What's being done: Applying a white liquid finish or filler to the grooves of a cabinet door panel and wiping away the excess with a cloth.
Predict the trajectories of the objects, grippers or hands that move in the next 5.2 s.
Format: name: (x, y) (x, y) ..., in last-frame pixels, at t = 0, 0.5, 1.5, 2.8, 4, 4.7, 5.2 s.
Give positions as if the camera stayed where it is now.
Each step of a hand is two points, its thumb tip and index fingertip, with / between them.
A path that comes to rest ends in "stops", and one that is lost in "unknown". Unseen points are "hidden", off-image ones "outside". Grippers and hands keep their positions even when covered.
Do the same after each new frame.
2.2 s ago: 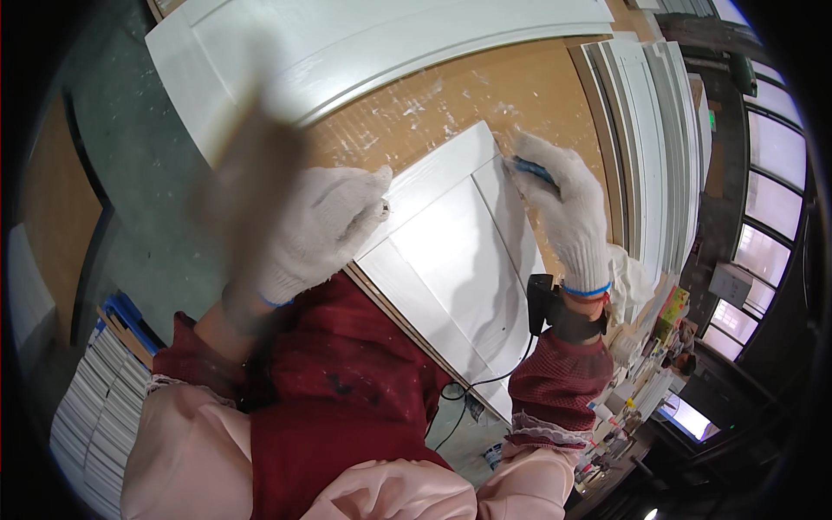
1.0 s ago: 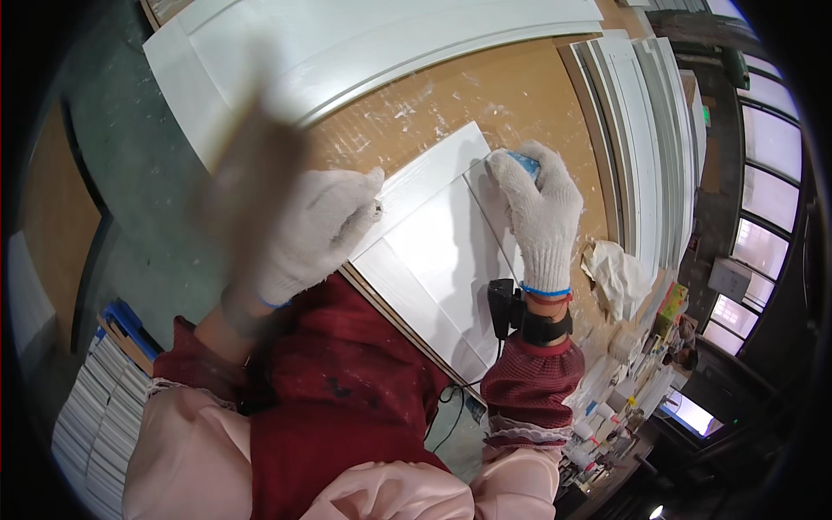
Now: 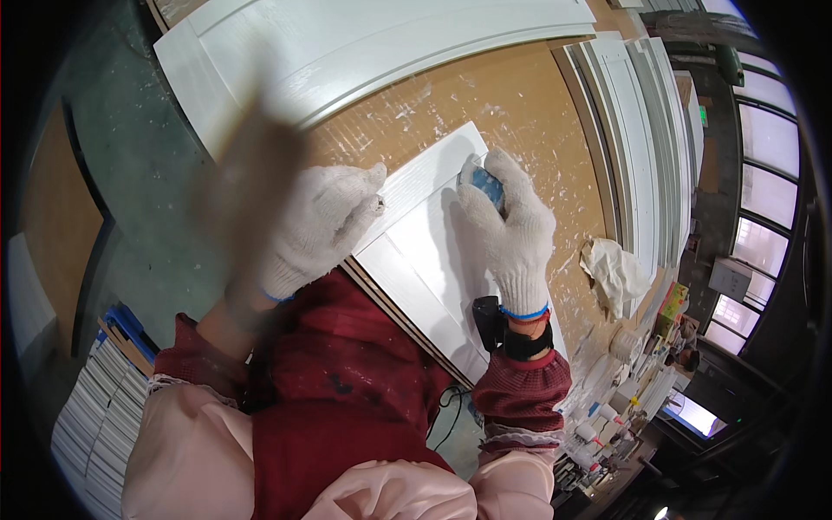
small white cabinet door panel: (455, 273) (458, 275) (455, 279) (453, 271) (454, 270) (465, 286) (466, 284)
small blue scraper: (485, 185) (493, 189) (406, 248) (477, 196) (526, 299) (539, 341) (527, 288)
left hand: (367, 204)/(373, 181) (368, 206)/(374, 183) (352, 194)/(365, 159) (364, 183)/(366, 144) (321, 168)/(318, 129) (336, 154)/(336, 111) (329, 159)/(331, 116)
right hand: (466, 190)/(481, 164) (469, 193)/(487, 171) (376, 262)/(403, 229) (453, 210)/(482, 167) (508, 303)/(536, 280) (529, 344)/(550, 327) (516, 297)/(538, 268)

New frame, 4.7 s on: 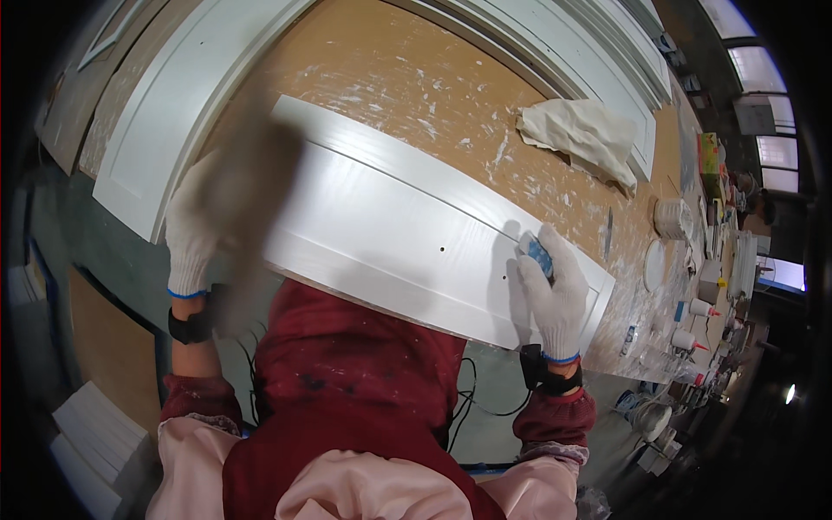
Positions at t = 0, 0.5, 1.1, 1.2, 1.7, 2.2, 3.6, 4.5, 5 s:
small white cabinet door panel: (421, 234) (420, 231) (418, 228) (417, 228) (417, 229) (416, 231) (442, 252) (446, 252) (452, 245)
small blue scraper: (537, 253) (460, 197) (469, 206) (475, 211) (466, 212) (464, 214) (589, 294) (604, 303) (381, 259)
right hand: (523, 263)/(544, 233) (448, 213)/(462, 170) (453, 218)/(473, 176) (456, 220)/(476, 179) (452, 220)/(467, 178) (453, 223)/(468, 182) (575, 292)/(597, 277) (588, 304)/(612, 291) (388, 293)/(392, 231)

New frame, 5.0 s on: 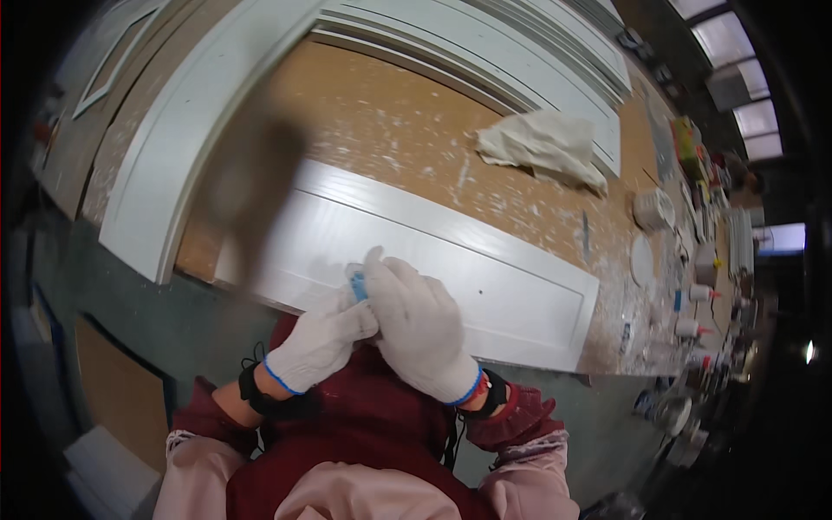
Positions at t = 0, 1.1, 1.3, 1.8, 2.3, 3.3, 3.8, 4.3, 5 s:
small white cabinet door panel: (422, 266) (357, 254) (352, 251) (339, 255) (351, 246) (357, 252) (367, 255) stops
small blue scraper: (359, 285) (231, 228) (247, 229) (251, 236) (259, 240) (249, 238) (254, 239) (241, 235) (235, 240)
off-white wiping cloth: (543, 146) (451, 161) (410, 171) (326, 142) (368, 159) (331, 137) (370, 165) (382, 159) (374, 151)
left hand: (373, 310)/(388, 288) (234, 235)/(225, 228) (248, 240)/(241, 229) (259, 248)/(246, 230) (261, 251)/(252, 233) (257, 249)/(248, 231) (261, 250)/(251, 231) (253, 248)/(243, 229) (250, 244)/(242, 226)
right hand: (368, 315)/(364, 258) (457, 167)/(456, 153) (403, 197)/(390, 180) (298, 167)/(291, 161) (348, 189)/(338, 181) (291, 176)/(285, 167) (340, 198)/(333, 192) (350, 194)/(344, 188) (317, 193)/(317, 185)

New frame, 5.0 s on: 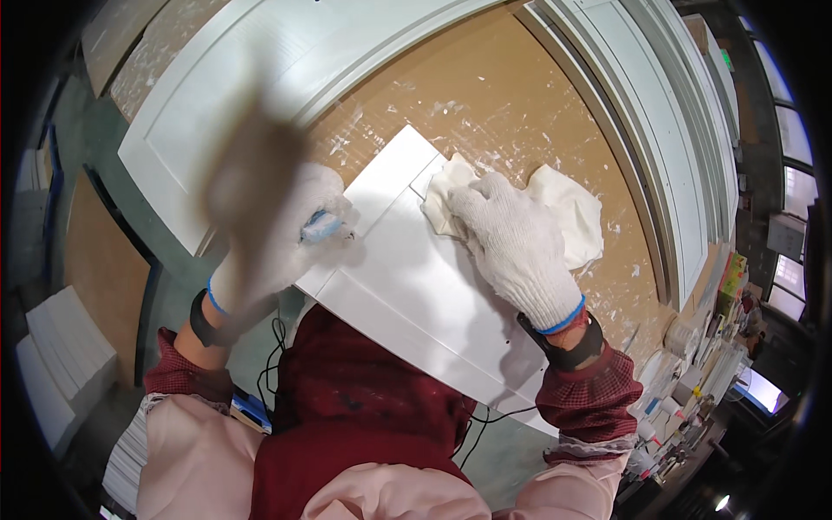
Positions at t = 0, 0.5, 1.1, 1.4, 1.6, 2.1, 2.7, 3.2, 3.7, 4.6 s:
small white cabinet door panel: (462, 296) (461, 300) (459, 299) (454, 300) (455, 294) (467, 295) (490, 312) stops
small blue scraper: (321, 227) (315, 226) (313, 224) (306, 214) (312, 210) (320, 202) (390, 348) (487, 281) (474, 234) (463, 222)
off-white wiping cloth: (536, 208) (532, 192) (547, 222) (511, 167) (536, 176) (629, 270) (622, 266) stops
left hand: (338, 237)/(339, 218) (328, 237)/(329, 214) (328, 231)/(328, 212) (329, 229)/(323, 210) (333, 228)/(319, 212) (345, 225)/(335, 206) (421, 370)/(438, 317) (377, 350)/(366, 298) (354, 336)/(349, 271) (352, 331)/(354, 273)
right hand: (451, 218)/(453, 207) (437, 197)/(434, 190) (453, 218)/(460, 202) (387, 142)/(384, 129) (412, 148)/(417, 131) (594, 241)/(594, 226) (408, 369)/(416, 302) (479, 304)/(486, 264) (471, 244)/(479, 209) (464, 231)/(469, 201)

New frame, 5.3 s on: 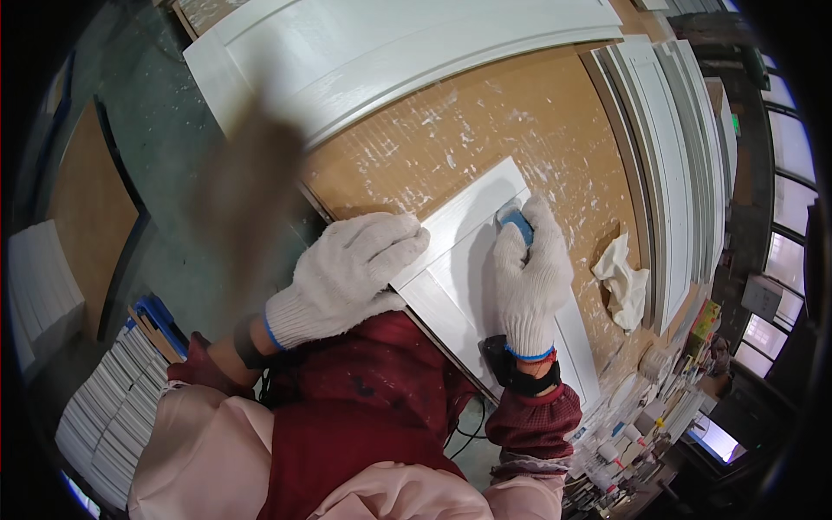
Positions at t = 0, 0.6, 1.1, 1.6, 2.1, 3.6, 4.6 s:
small white cabinet door panel: (511, 304) (512, 306) (511, 309) (536, 322) (536, 322) (528, 300) (528, 303)
small blue scraper: (516, 222) (521, 222) (551, 259) (524, 312) (385, 266) (505, 169) (511, 167)
off-white wiping cloth: (621, 282) (621, 282) (621, 282) (621, 282) (621, 282) (529, 219) (546, 216)
left hand: (391, 303)/(421, 241) (389, 302)/(420, 242) (387, 299)/(416, 240) (412, 286)/(416, 231) (418, 296)/(419, 273) (462, 202)/(462, 181) (472, 200)/(466, 180)
right hand: (511, 229)/(527, 200) (518, 225)/(534, 196) (545, 267)/(563, 237) (516, 330)/(538, 296) (573, 316)/(618, 285) (441, 241)/(445, 226) (467, 233)/(470, 217)

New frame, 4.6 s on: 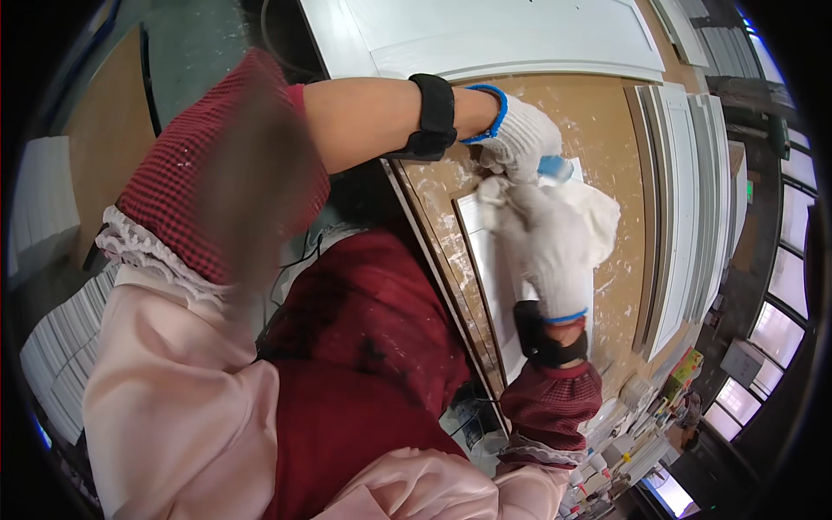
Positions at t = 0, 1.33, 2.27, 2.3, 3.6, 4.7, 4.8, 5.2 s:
off-white wiping cloth: (575, 216) (579, 202) (554, 234) (554, 230) (554, 231) (559, 227) stops
right hand: (504, 216)/(508, 203) (494, 212)/(495, 199) (476, 242)/(481, 225) (472, 244)/(478, 228) (467, 240)/(472, 233) (478, 235)/(486, 219) (465, 234)/(470, 221) (473, 229)/(478, 220)

